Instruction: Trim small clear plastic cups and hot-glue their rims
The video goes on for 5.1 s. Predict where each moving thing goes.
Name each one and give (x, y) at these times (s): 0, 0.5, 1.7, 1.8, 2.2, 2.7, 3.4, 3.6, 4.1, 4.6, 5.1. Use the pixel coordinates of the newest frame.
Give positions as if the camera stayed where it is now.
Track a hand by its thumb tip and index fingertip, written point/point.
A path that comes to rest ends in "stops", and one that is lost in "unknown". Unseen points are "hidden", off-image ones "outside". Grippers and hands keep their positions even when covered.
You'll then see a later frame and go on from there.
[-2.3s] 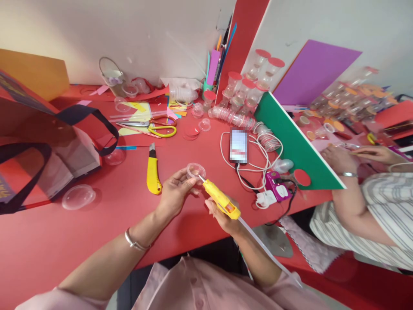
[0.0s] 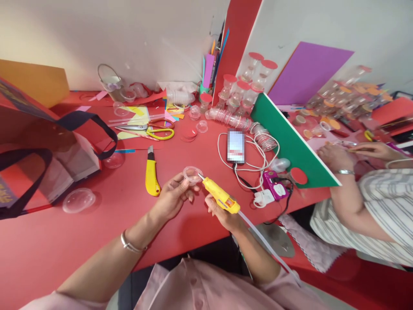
left hand: (190, 181)/(194, 173) (193, 184)/(192, 172) (190, 184)/(195, 177) (190, 184)/(195, 178) (193, 186)/(192, 178) (195, 186)/(189, 179) (190, 186)/(186, 177) (192, 186)/(187, 178) (193, 185)/(195, 175) (193, 185)/(193, 176) (189, 185)/(191, 177)

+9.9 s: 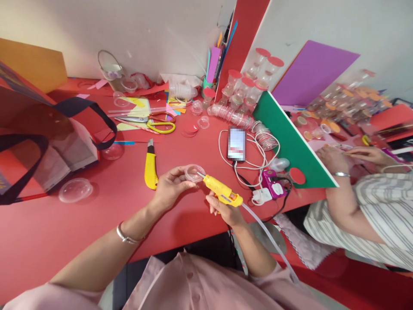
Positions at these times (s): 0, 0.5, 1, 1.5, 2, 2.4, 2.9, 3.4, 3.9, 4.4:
yellow hot glue gun: (222, 191) (225, 189) (226, 188) (227, 189) (221, 191) (226, 189) (238, 205) (239, 208) (228, 190) (220, 182)
left hand: (196, 184)/(194, 169) (192, 181)/(196, 166) (189, 181)/(198, 171) (190, 179)/(195, 166) (193, 179)/(193, 165) (194, 177)/(188, 165) (193, 181)/(189, 165) (187, 183)/(188, 168) (185, 181)/(189, 179) (146, 159)/(142, 158)
right hand: (208, 196)/(208, 198) (210, 194)/(209, 196) (212, 194)/(211, 195) (212, 193)/(211, 196) (208, 197)/(207, 199) (222, 199)/(212, 198) (261, 216)/(226, 216) (236, 225)/(227, 212) (233, 202)/(221, 193) (226, 183)/(215, 188)

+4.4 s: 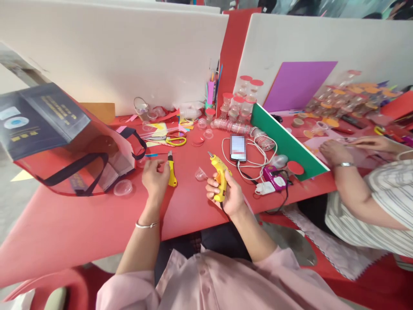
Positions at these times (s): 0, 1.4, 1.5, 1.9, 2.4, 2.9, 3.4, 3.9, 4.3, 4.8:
yellow hot glue gun: (221, 171) (213, 177) (213, 177) (213, 176) (214, 175) (213, 175) (212, 176) (213, 177) (215, 180) (218, 181)
left hand: (167, 163)/(165, 163) (195, 196)/(183, 205) (195, 196)/(183, 205) (193, 196)/(182, 204) (181, 186)/(176, 199) (183, 186)/(176, 199) (190, 192)/(182, 202) (188, 190)/(177, 201) (180, 186)/(176, 200) (172, 177)/(173, 193)
right hand: (225, 171)/(218, 177) (210, 184)/(206, 187) (210, 184)/(206, 187) (212, 182)/(206, 186) (213, 181)/(207, 186) (215, 179)/(208, 184) (214, 181)/(206, 184) (213, 184)/(207, 187) (211, 188)/(209, 188) (214, 189)/(212, 184)

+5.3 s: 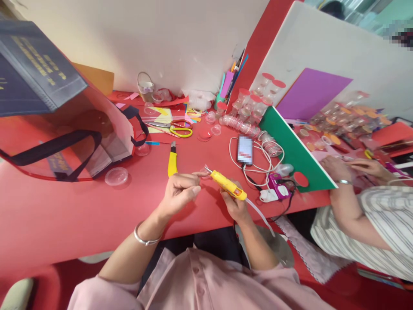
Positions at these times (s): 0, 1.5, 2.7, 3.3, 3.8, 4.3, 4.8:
yellow hot glue gun: (228, 185) (227, 193) (224, 196) (234, 186) (233, 176) (224, 170) (227, 168)
left hand: (200, 187)/(189, 203) (201, 191)/(185, 204) (210, 202)/(190, 206) (211, 206)/(190, 211) (182, 171)/(185, 186) (177, 164)/(180, 181) (190, 175)/(187, 198)
right hand: (223, 192)/(220, 189) (229, 194)/(227, 184) (230, 192)/(224, 185) (233, 189)/(232, 181) (228, 188)/(228, 184) (233, 176)/(229, 172) (234, 213)/(232, 224)

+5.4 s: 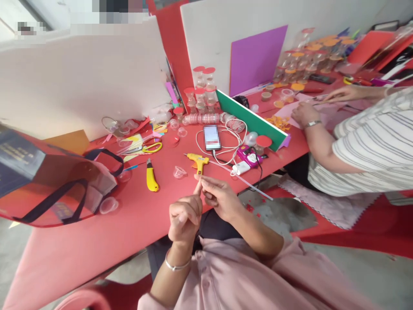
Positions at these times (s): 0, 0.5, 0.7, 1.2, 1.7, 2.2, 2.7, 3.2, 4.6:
left hand: (185, 211)/(196, 225) (229, 225)/(234, 239) (232, 226)/(238, 241) (217, 219)/(228, 237) (188, 181)/(189, 191) (192, 170)/(190, 165) (190, 169)/(191, 170) stops
right hand: (201, 182)/(195, 176) (228, 187)/(219, 186) (230, 187)/(222, 188) (223, 187)/(218, 186) (199, 169)/(194, 166) (190, 163)/(189, 156) (192, 167)/(186, 161) (191, 168)/(186, 163) (192, 166)/(188, 165)

